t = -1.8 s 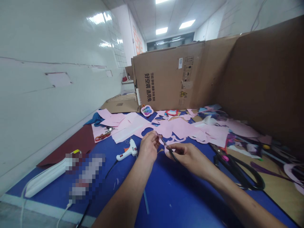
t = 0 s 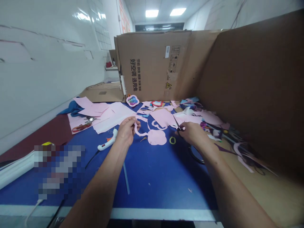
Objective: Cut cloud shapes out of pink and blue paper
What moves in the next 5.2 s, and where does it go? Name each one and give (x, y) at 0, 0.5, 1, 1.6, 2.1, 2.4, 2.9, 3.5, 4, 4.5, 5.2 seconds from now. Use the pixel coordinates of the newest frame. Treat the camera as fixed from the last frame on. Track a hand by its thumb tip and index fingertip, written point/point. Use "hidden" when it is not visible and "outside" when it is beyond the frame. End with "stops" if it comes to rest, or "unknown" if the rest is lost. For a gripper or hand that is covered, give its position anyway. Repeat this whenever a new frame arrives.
small black scissors: (179, 127) (183, 128) hidden hidden (186, 129) stops
pink flower-shaped paper outline: (142, 129) (142, 138) (147, 140) (171, 148) (169, 149) (169, 149) (172, 147) stops
small pink four-lobed paper cutout: (157, 136) (157, 136) (157, 136) (157, 136) (157, 136) (156, 137) (156, 130) (156, 130) (155, 130) (155, 133) (153, 135)
left hand: (138, 118)/(135, 119) (144, 122)/(141, 119) (149, 125)/(148, 122) (152, 134)/(152, 129) (152, 134)/(153, 132) (151, 133)/(152, 134) (151, 127)/(148, 128) (154, 128)/(153, 131) (154, 126)/(151, 131) (156, 129)/(152, 132) (156, 129)/(152, 131)
right hand: (177, 132)/(179, 129) (185, 135)/(184, 132) (154, 131)/(154, 128) (172, 134)/(172, 133) (164, 138)/(163, 137) (165, 139)/(163, 139) (159, 130)/(161, 127) (158, 131)/(162, 133) (158, 130)/(162, 133) (157, 131)/(161, 133) (157, 131)/(159, 133)

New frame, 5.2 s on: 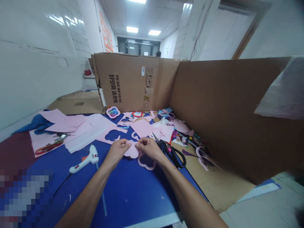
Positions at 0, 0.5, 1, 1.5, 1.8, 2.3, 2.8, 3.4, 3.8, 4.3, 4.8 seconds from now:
small pink four-lobed paper cutout: (132, 149) (133, 151) (129, 158) (130, 167) (128, 170) (126, 176) (126, 175) (126, 174) (126, 177) stops
left hand: (134, 144)/(131, 146) (135, 144)/(132, 146) (129, 153)/(127, 155) (130, 162)/(132, 160) (128, 164)/(131, 162) (126, 172)/(130, 171) (127, 169)/(129, 168) (126, 165)/(129, 163) (126, 158)/(131, 157) (127, 160)/(131, 159) (126, 160)/(132, 158)
right hand: (135, 146)/(138, 147) (135, 146)/(137, 148) (145, 141)/(144, 143) (148, 149)/(147, 145) (147, 152)/(148, 151) (152, 152)/(150, 153) (150, 151)/(149, 148) (149, 148)/(149, 147) (144, 148)/(145, 147) (143, 148)/(144, 147) (140, 151)/(142, 149)

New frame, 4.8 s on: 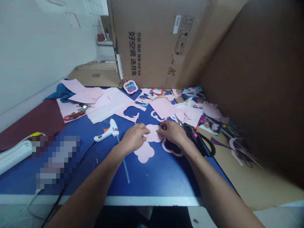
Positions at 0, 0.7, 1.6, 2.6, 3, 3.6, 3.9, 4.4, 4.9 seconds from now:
pink flower-shaped paper outline: (172, 146) (172, 146) (172, 146) (172, 146) (172, 146) (172, 146) (172, 146) (179, 143) (175, 143)
large pink flower-shaped paper cutout: (153, 133) (153, 133) (137, 116) (128, 111) (122, 107) (131, 109) (140, 116) (137, 114) (117, 104)
left hand: (144, 137)/(150, 135) (144, 129)/(146, 119) (130, 117)/(131, 114) (123, 115)/(121, 111) (116, 112)/(112, 106) (124, 113)/(122, 107) (133, 118)/(132, 111) (130, 116)/(128, 110) (112, 110)/(108, 104)
right hand: (158, 130)/(160, 128) (156, 129)/(158, 130) (150, 139)/(147, 136) (146, 154)/(147, 146) (146, 153)/(147, 145) (177, 122)/(175, 118) (172, 134)/(171, 129) (173, 135)/(171, 134) (173, 128)/(171, 128)

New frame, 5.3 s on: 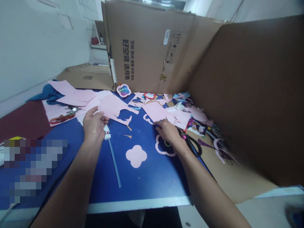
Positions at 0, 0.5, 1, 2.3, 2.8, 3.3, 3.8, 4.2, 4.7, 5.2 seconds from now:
large pink flower-shaped paper cutout: (110, 106) (110, 107) (108, 106) (145, 126) (144, 128) (123, 111) (145, 142) (147, 142) (150, 139) (151, 134)
pink cloud-shaped paper outline with pointed tip: (151, 119) (148, 125) (149, 126) hidden hidden (148, 125) stops
left hand: (104, 113)/(100, 107) (105, 113)/(100, 107) (103, 113)/(97, 107) (137, 125)/(135, 125) (139, 125)/(136, 126) (118, 112)/(115, 113) (144, 134)/(141, 135) (144, 135)/(141, 137) (142, 134)/(140, 137) (143, 133)/(139, 138)
right hand: (158, 128)/(154, 124) (159, 129)/(156, 127) (155, 133)/(153, 132) (150, 125)/(153, 127) (148, 127)/(150, 129) (192, 104)/(191, 106) (143, 132)/(146, 131) (147, 129)/(148, 130) (149, 126)/(152, 129) (152, 124)/(156, 127)

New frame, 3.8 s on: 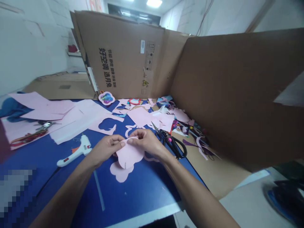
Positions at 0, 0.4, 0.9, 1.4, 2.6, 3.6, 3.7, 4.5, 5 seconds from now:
large pink flower-shaped paper cutout: (130, 153) (132, 152) (135, 148) (137, 143) (144, 127) (124, 138) (122, 134) (115, 128) (106, 125)
left hand: (128, 144)/(126, 145) (128, 145)/(126, 147) (126, 144)/(125, 147) (127, 143)/(124, 149) (109, 134)/(112, 129) (120, 135)/(119, 130) (117, 134)/(115, 127) (109, 131)/(107, 123) (100, 129)/(95, 120)
right hand: (126, 142)/(130, 140) (131, 139)/(133, 139) (133, 135)/(137, 137) (136, 133)/(141, 134) (148, 124)/(149, 126) (132, 141)/(128, 142) (135, 138)/(129, 137) (126, 167)/(124, 156) (126, 167)/(126, 160)

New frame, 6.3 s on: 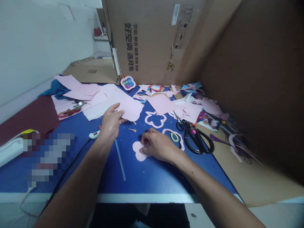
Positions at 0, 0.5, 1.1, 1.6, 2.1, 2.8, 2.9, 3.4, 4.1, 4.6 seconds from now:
small pink four-lobed paper cutout: (142, 150) (141, 150) (145, 150) (147, 138) (153, 126) (151, 125) (151, 124) (149, 122) (148, 123) (152, 134)
large pink flower-shaped paper cutout: (131, 109) (131, 109) (132, 109) (140, 115) (150, 124) (150, 126) (150, 126) (149, 124) (148, 125) (153, 136)
left hand: (125, 111)/(121, 104) (126, 111)/(122, 104) (128, 111)/(123, 104) (138, 116)/(135, 114) (148, 122)/(145, 123) (148, 125)/(146, 121) (147, 124)/(145, 120) (148, 124)/(145, 119) (147, 123)/(144, 119) (155, 132)/(152, 130)
right hand: (143, 151)/(144, 146) (139, 155)/(136, 142) (140, 153)/(139, 146) (141, 140)/(143, 136) (151, 125)/(154, 125) (156, 120)/(157, 113) (155, 123)/(155, 114) (156, 122)/(156, 112) (153, 124)/(153, 114) (152, 129)/(151, 120)

